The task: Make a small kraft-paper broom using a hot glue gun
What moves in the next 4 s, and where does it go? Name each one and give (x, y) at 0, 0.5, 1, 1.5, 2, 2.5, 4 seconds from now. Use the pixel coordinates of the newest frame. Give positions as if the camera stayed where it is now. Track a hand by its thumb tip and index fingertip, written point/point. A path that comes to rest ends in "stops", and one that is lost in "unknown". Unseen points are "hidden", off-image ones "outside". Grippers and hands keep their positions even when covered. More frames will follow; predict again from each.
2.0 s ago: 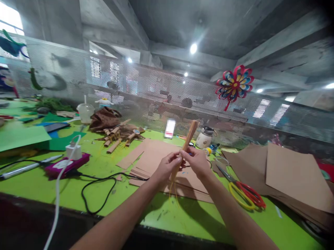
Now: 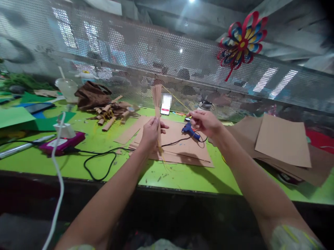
folded kraft-paper broom: (158, 117) (160, 84) (166, 81) (178, 98) (186, 113) (189, 119) (172, 116)
thin yellow string: (176, 99) (185, 80) (194, 79) (206, 84) (228, 77) (227, 84) (187, 99)
left hand: (160, 117)/(163, 118) (164, 93)/(167, 100) (170, 90)/(172, 99) (181, 110)/(181, 116) (181, 128)/(180, 136) (184, 134)/(182, 142) (178, 122)/(181, 124)
right hand: (189, 115)/(188, 118) (195, 113)/(193, 118) (204, 113)/(202, 119) (217, 110)/(211, 109) (234, 81)/(230, 92) (236, 74)/(237, 85) (185, 144)/(183, 151)

